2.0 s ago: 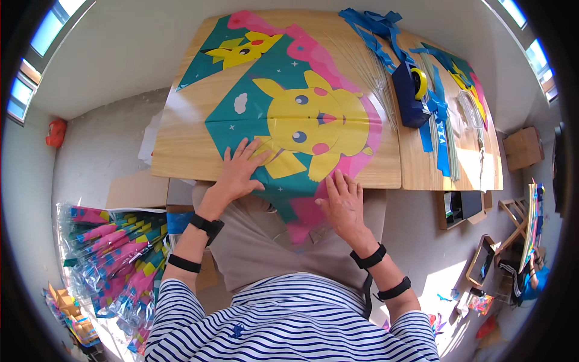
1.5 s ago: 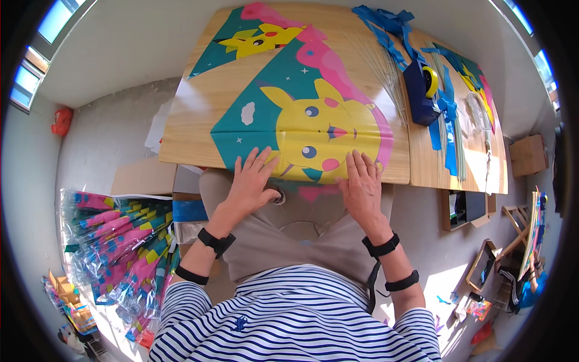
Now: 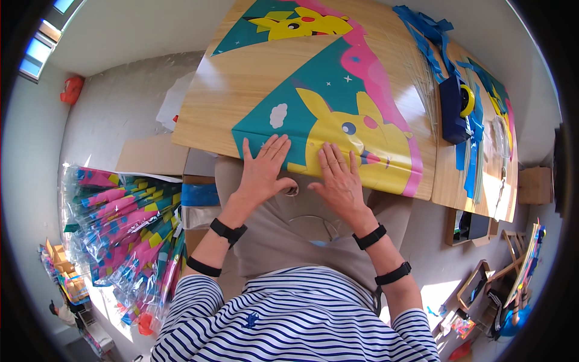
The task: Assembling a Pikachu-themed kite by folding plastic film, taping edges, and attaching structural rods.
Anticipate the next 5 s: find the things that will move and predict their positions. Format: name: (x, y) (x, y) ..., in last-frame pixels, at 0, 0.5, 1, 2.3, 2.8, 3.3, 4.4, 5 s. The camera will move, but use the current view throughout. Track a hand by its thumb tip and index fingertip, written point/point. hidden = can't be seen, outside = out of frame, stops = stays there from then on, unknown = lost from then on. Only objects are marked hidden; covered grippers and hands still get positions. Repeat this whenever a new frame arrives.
left hand: (291, 184)/(287, 143) (252, 167)/(235, 130) (302, 195)/(296, 152) (300, 192)/(296, 151) (304, 193)/(304, 155) (275, 187)/(271, 146) (261, 187)/(257, 161) (264, 192)/(261, 172)

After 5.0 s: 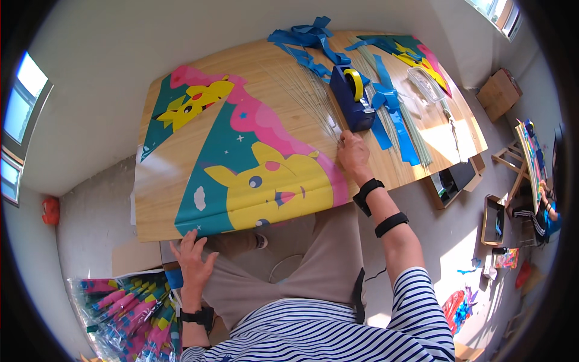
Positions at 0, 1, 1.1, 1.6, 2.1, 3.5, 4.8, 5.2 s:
thin pale kite rod: hidden hidden hidden (322, 102) (320, 94) (257, 204) stops
left hand: (215, 257)/(205, 243) (216, 259)/(207, 245) (216, 258)/(207, 244) (216, 256)/(207, 243) (214, 256)/(206, 243) (248, 212)/(248, 209) (247, 206)/(249, 207) (244, 206)/(245, 207)
right hand: (342, 142)/(344, 139) (335, 132)/(336, 131) (336, 130)/(338, 129) (334, 128)/(335, 125) (333, 122)/(335, 122) (324, 199)/(328, 199) (323, 184)/(325, 183) (322, 183)/(325, 182)

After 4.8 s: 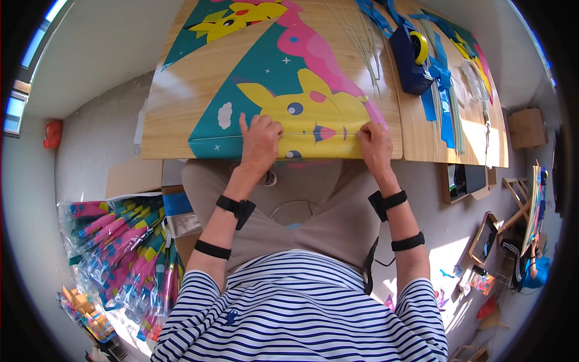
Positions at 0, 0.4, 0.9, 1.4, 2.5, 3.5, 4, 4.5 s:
left hand: (279, 133)/(280, 135) (275, 133)/(275, 134) (273, 134)/(274, 136) (261, 133)/(262, 135) (258, 135)/(260, 136) (260, 142)/(262, 143) (264, 149)/(265, 150) (264, 152)/(264, 152)

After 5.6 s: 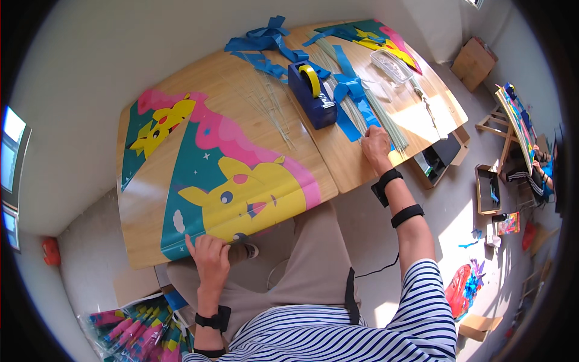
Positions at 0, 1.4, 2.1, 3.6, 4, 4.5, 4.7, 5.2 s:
thin pale kite rod: (349, 100) (264, 197) (233, 214) (249, 203) (339, 200) (360, 198) (344, 177) (313, 116)
long strip of clear tape: hidden hidden hidden (370, 147) (384, 192) (382, 202) (377, 190) (379, 188)
left hand: (226, 248)/(225, 246) (287, 229)/(288, 225) (243, 224)/(243, 226) (258, 213)/(259, 216) (342, 205)/(342, 207) (361, 197)/(362, 200) (344, 179)/(345, 179) (315, 120)/(316, 119)
right hand: (369, 136)/(369, 136) (331, 262)/(328, 260) (334, 141)/(335, 136) (405, 191)/(402, 193) (419, 265)/(418, 265) (411, 266)/(407, 266) (412, 267)/(410, 267) (422, 271)/(418, 273)

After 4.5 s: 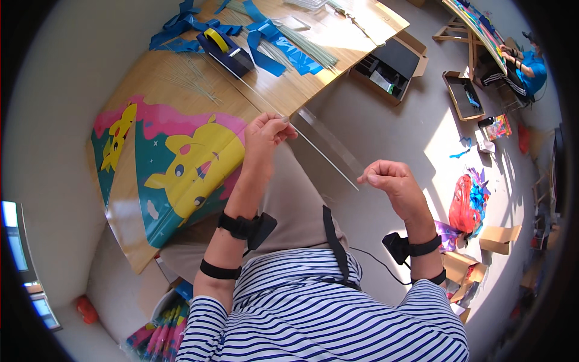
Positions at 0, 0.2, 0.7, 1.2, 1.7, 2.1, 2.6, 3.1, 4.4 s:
thin pale kite rod: (282, 121) (263, 108) (229, 69) (238, 90) (292, 120) (299, 121) (299, 118) (262, 110) (235, 81)
long strip of clear tape: (308, 118) (299, 108) (301, 105) (304, 109) (312, 117) (314, 123) (308, 118) (304, 115) (302, 117)
left hand: (283, 120)/(285, 123) (265, 110)/(266, 110) (232, 72)/(233, 71) (235, 88)/(236, 88) (287, 117)/(287, 116) (297, 119)/(298, 120) (301, 123)/(303, 122) (262, 113)/(263, 112) (236, 61)/(241, 63)
right hand: (370, 178)/(368, 179) (372, 178)/(370, 179) (383, 180)/(380, 183) (387, 186)/(385, 188) (379, 186)/(377, 191) (378, 187)/(376, 191) (379, 189)/(379, 192) (380, 190)/(377, 191) (372, 192)/(371, 193)

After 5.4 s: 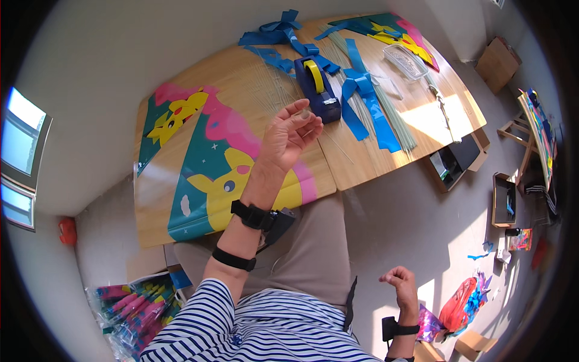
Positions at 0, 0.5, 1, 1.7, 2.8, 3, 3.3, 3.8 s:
long strip of clear tape: (351, 195) (284, 221) (207, 245) (197, 244) (215, 215) (218, 213) (217, 212) (225, 209)
left hand: (306, 114)/(301, 107) (170, 161)/(170, 160) (126, 232)/(122, 230) (138, 242)/(136, 240) (151, 231)/(148, 228) (158, 230)/(151, 225) (163, 230)/(156, 226) (168, 229)/(162, 225)
right hand: (387, 278)/(387, 277) (380, 263)/(380, 261) (331, 230)/(335, 229) (313, 207)/(310, 201) (302, 181)/(298, 173) stops

